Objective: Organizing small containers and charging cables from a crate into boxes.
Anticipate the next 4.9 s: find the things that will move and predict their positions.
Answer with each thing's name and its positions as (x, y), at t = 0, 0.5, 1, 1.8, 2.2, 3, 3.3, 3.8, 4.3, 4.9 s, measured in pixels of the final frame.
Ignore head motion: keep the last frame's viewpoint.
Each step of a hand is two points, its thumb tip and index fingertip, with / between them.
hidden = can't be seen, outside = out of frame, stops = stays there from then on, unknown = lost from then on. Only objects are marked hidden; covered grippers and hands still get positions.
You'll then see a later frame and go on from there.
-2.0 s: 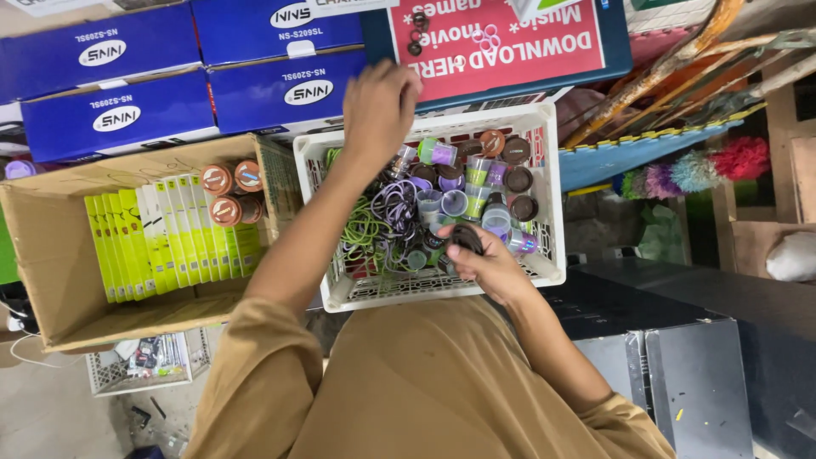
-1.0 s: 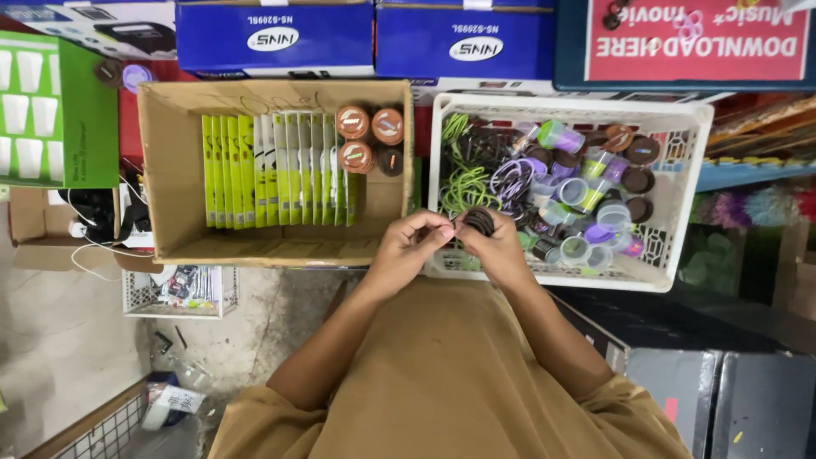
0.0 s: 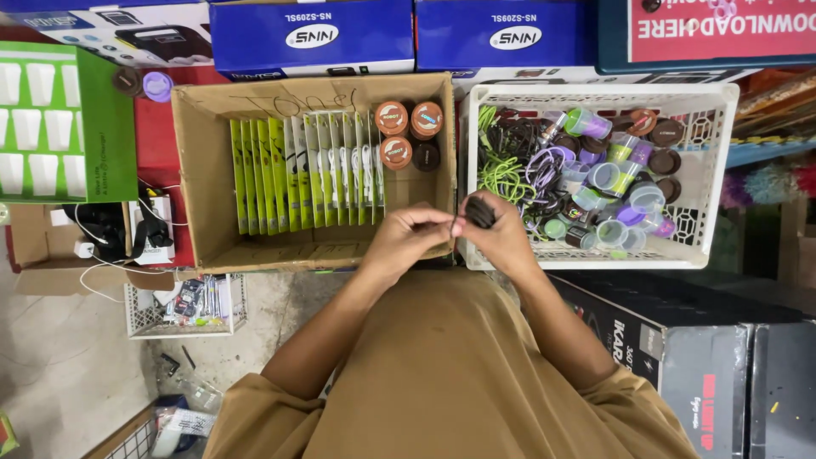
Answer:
dark brown coiled cable: (479, 212) (491, 215) (480, 231) (474, 262) (472, 273) (477, 251) (478, 247) (473, 244) (484, 244) (479, 225)
small black elastic band: (455, 226) (454, 242) (449, 238) (456, 259) (458, 261) (468, 250) (473, 246) (468, 243) (477, 245) (478, 235)
left hand: (452, 230)/(458, 221) (457, 260)/(460, 242) (449, 255)/(446, 225) (459, 277)/(462, 241) (461, 286)/(471, 253) (463, 265)/(473, 238) (462, 264)/(468, 238) (459, 262)/(465, 232) (477, 261)/(474, 243) (470, 264)/(477, 257)
right hand: (454, 224)/(465, 219) (456, 225)/(476, 225) (458, 237)/(457, 226) (478, 251)/(450, 243) (469, 260)/(453, 259) (475, 255)/(473, 242) (488, 253)/(475, 238) (481, 249)/(486, 236) (500, 250)/(502, 238) (489, 231)/(495, 217)

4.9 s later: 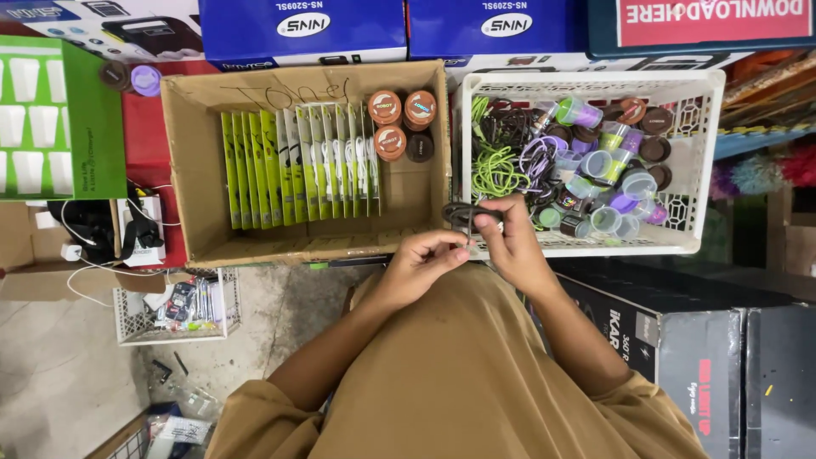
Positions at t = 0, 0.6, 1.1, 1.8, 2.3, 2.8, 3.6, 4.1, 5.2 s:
dark brown coiled cable: (471, 214) (452, 252) (470, 226) (470, 249) (479, 250) (507, 246) (588, 231) (624, 232) (678, 226)
small black elastic band: (471, 224) (454, 243) (469, 230) (475, 246) (479, 249) (508, 246) (588, 231) (621, 231) (680, 225)
left hand: (462, 253)/(470, 246) (436, 236)/(451, 233) (439, 252)/(468, 242) (464, 277)/(463, 228) (470, 274)/(471, 234) (486, 268)/(493, 234) (576, 254)/(587, 206) (619, 248)/(621, 216) (693, 243)/(684, 213)
right hand: (481, 219)/(486, 206) (460, 266)/(471, 238) (479, 230)/(482, 215) (484, 241)/(483, 234) (500, 261)/(496, 230) (526, 255)/(522, 226) (587, 259)/(597, 218) (617, 249)/(626, 220) (691, 242)/(697, 216)

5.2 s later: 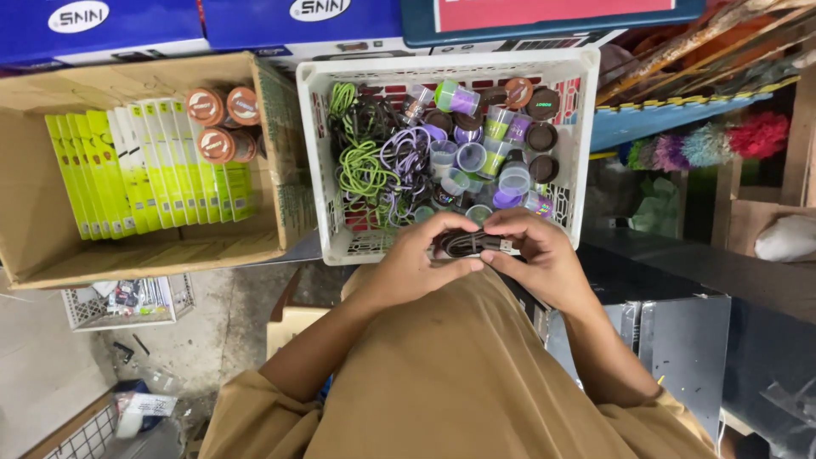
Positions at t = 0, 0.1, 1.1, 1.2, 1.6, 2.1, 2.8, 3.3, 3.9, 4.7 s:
dark brown coiled cable: (469, 244) (472, 240) (464, 213) (467, 210) (488, 206) (519, 222) (506, 216) (503, 208) (458, 216) hidden
clear container with dark label: (514, 177) (514, 177) (514, 177) (514, 177) (514, 177) (502, 179) (434, 200) (436, 217) (442, 218) (430, 214)
left hand: (477, 265)/(473, 229) (477, 258)/(475, 229) (460, 210)/(463, 208) (460, 204)/(463, 203) (475, 187)/(484, 182) (496, 184)/(527, 164) (431, 169)/(453, 182) (444, 213)/(448, 206) (451, 240)/(453, 203) (433, 235)/(427, 198)
right hand: (490, 260)/(490, 232) (489, 257)/(489, 229) (478, 224)/(475, 201) (478, 220)/(475, 196) (499, 219)/(498, 200) (530, 229)/(531, 216) (519, 222)/(519, 211) (517, 214)/(518, 201) (486, 216)/(478, 202) (479, 115)/(482, 96)

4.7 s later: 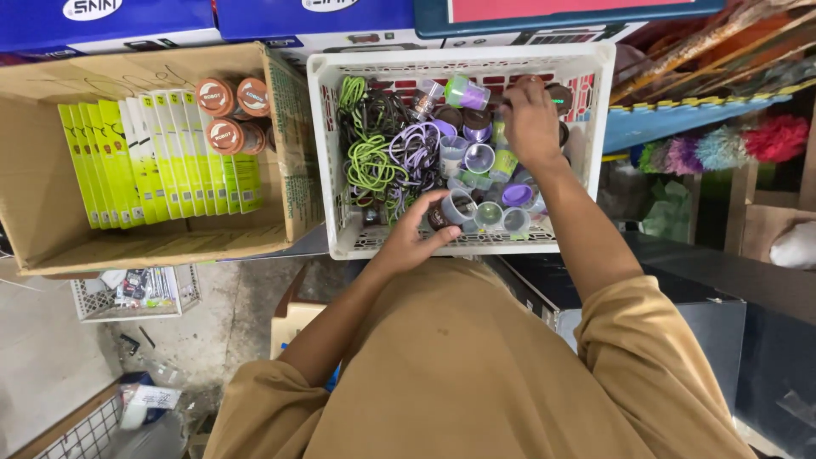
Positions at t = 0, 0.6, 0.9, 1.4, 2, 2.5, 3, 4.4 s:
clear container with dark label: (451, 210) (459, 202) (458, 205) (457, 211) (406, 219) (272, 231) (192, 212) (261, 175)
dark brown round lid: (507, 97) (491, 192) (466, 190) (463, 198) (411, 208) (275, 218) (194, 209) (257, 173)
left hand: (457, 231)/(451, 194) (461, 224)/(455, 191) (462, 222)/(460, 198) (462, 227)/(460, 207) (411, 230)/(412, 211) (265, 238)/(270, 208) (191, 229)/(178, 178) (182, 215)/(187, 185)
right hand: (501, 112)/(505, 93) (487, 201)/(489, 186) (459, 251)/(473, 187) (443, 245)/(468, 191) (404, 247)/(415, 192) (283, 262)/(267, 222) (200, 232)/(189, 185) (276, 186)/(279, 166)

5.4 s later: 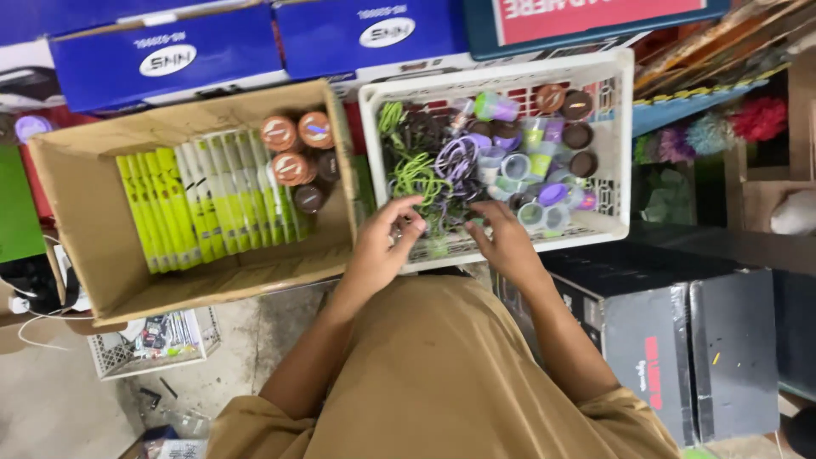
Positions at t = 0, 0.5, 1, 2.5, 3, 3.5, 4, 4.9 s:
clear container with dark label: hidden hidden hidden (414, 220) (415, 218) (427, 216) (458, 216) (496, 226)
left hand: (421, 224)/(420, 199) (503, 228)/(490, 198) (511, 215)/(494, 183) (425, 225)/(394, 206) (428, 226)/(393, 207) (436, 227)/(408, 207) (455, 234)/(435, 207) (489, 245)/(482, 212)
right hand: (465, 225)/(470, 207) (504, 172)/(513, 144) (524, 186)/(522, 178) (464, 224)/(455, 214) (497, 147)/(495, 134) (518, 135)/(515, 121) (514, 168)/(512, 155) (483, 178)/(478, 161)

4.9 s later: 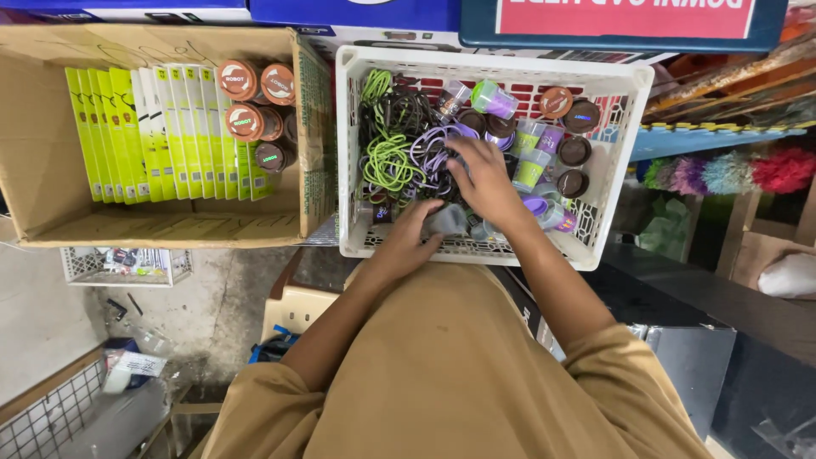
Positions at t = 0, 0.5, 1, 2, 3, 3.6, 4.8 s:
white charging cable: (430, 148) (437, 150) (459, 163) (421, 201) (219, 243) (195, 247) (198, 227)
left hand: (442, 238)/(442, 202) (427, 192)/(413, 154) (435, 214)/(436, 195) (426, 223)/(429, 187) (198, 234)/(209, 178) (198, 210)/(237, 223) (225, 222)/(231, 191)
right hand: (449, 166)/(449, 145) (435, 143)/(432, 135) (491, 167)/(485, 154) (464, 169)/(458, 161) (329, 163)/(337, 151) (269, 196)/(276, 186) (256, 241)/(250, 226)

